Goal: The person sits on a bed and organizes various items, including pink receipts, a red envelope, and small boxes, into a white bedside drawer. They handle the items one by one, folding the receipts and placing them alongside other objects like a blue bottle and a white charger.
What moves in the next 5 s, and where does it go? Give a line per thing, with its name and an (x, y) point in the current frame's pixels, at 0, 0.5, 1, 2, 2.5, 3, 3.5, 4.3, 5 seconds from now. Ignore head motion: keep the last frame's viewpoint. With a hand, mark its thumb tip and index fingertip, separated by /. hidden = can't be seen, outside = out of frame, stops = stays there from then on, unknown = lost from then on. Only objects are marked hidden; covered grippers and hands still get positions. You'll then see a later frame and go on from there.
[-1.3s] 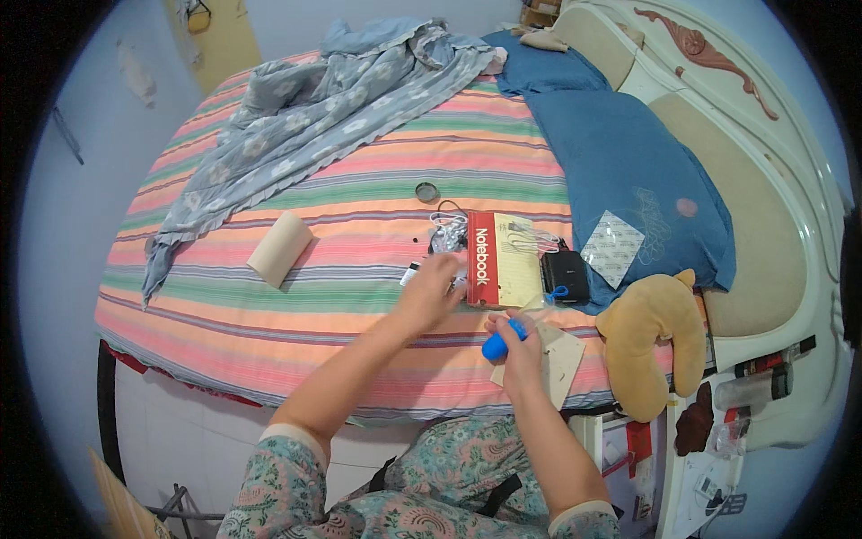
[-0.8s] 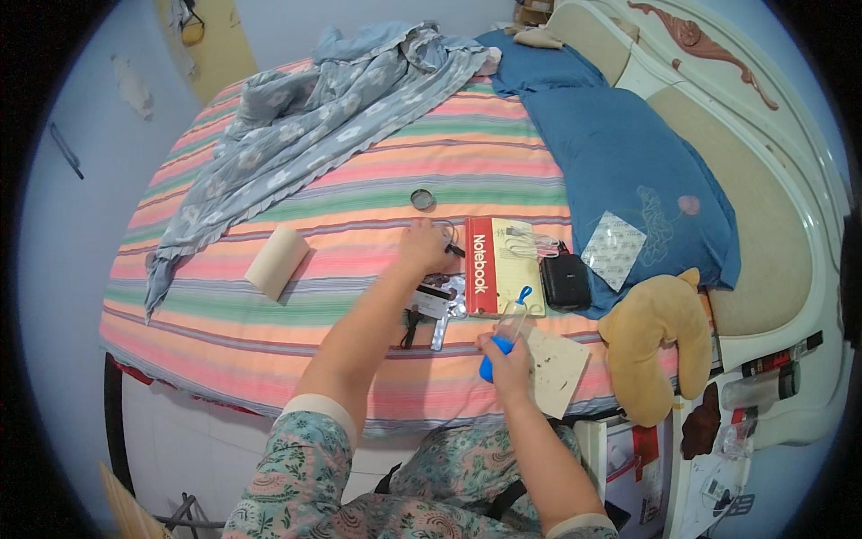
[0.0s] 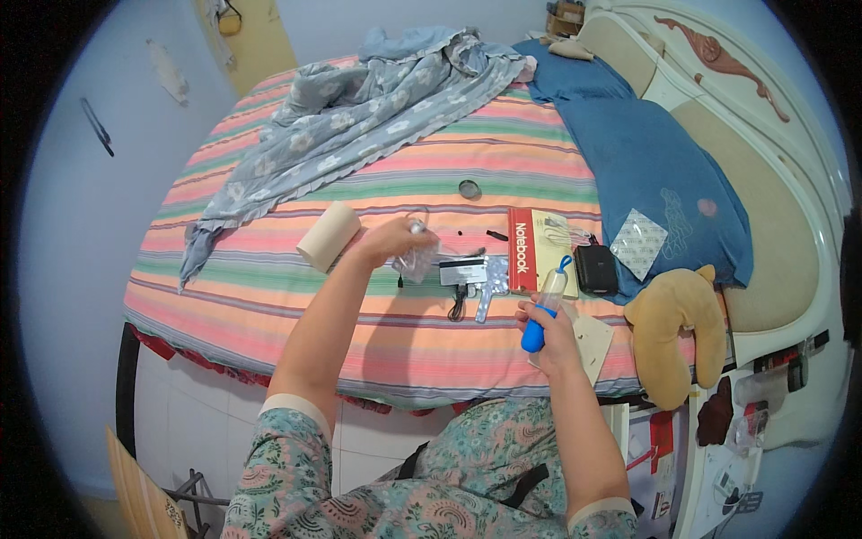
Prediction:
clear bottle with blue base and loop: (544, 311) (531, 345) (521, 362) (532, 375) (550, 386) (543, 401) (593, 434) (643, 486) (653, 450)
white card with black stripe: (462, 269) (451, 265) (422, 293) (506, 356) (521, 377) (519, 393) (578, 418) (627, 482) (634, 459)
silver pill blister pack: (416, 260) (437, 296) (410, 323) (479, 391) (470, 372) (503, 391) (585, 426) (637, 484) hidden
bundle of white and black cables: (414, 230) (420, 297) (396, 305) (453, 378) (441, 376) (478, 398) (560, 427) (622, 464) (600, 459)
left hand: (435, 240)/(436, 238) (455, 280)/(445, 268) (411, 293)/(416, 295) (474, 361)/(479, 352) (454, 344)/(469, 335) (492, 367)/(504, 359) (570, 385)/(589, 389) (629, 433)/(631, 439) (605, 430)/(609, 434)
right hand: (529, 307)/(534, 300) (512, 343)/(519, 333) (504, 353)/(505, 351) (510, 373)/(519, 357) (530, 383)/(533, 363) (522, 403)/(527, 379) (581, 427)/(586, 407) (628, 489)/(637, 478) (644, 459)/(665, 443)

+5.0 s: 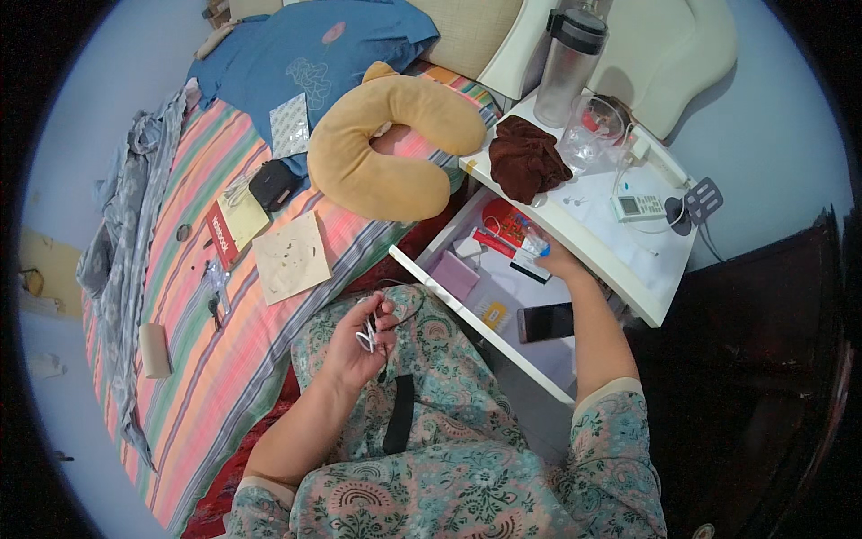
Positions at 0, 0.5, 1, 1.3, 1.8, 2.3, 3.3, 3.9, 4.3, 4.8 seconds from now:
bundle of white and black cables: (370, 331) (466, 286) (502, 281) (518, 257) (530, 248) (485, 247) hidden hidden hidden hidden
black hair clip: (207, 244) (207, 244) (207, 244) (207, 244) (207, 244) (207, 244) (213, 238) (209, 272) (207, 305) (245, 350)
thin dark hair clip: (205, 268) (205, 268) (205, 268) (205, 268) (205, 268) (205, 268) hidden (214, 264) (221, 293) (301, 349)
left hand: (372, 296)/(380, 296) (448, 248)/(469, 257) (491, 264)/(504, 254) (457, 264)/(470, 257) (365, 277)/(380, 265) (222, 327)/(223, 322) (214, 241)/(215, 237) (217, 264)/(214, 265) (225, 295)/(232, 294) (244, 336)/(264, 334)
right hand: (537, 259)/(545, 226) (497, 288)/(488, 268) (505, 286)/(499, 277) (522, 266)/(518, 261) (537, 246)/(536, 233) (495, 247)/(500, 227) (404, 278)/(405, 267) (392, 286)/(389, 274) (331, 308)/(328, 295) (306, 329)/(303, 317)

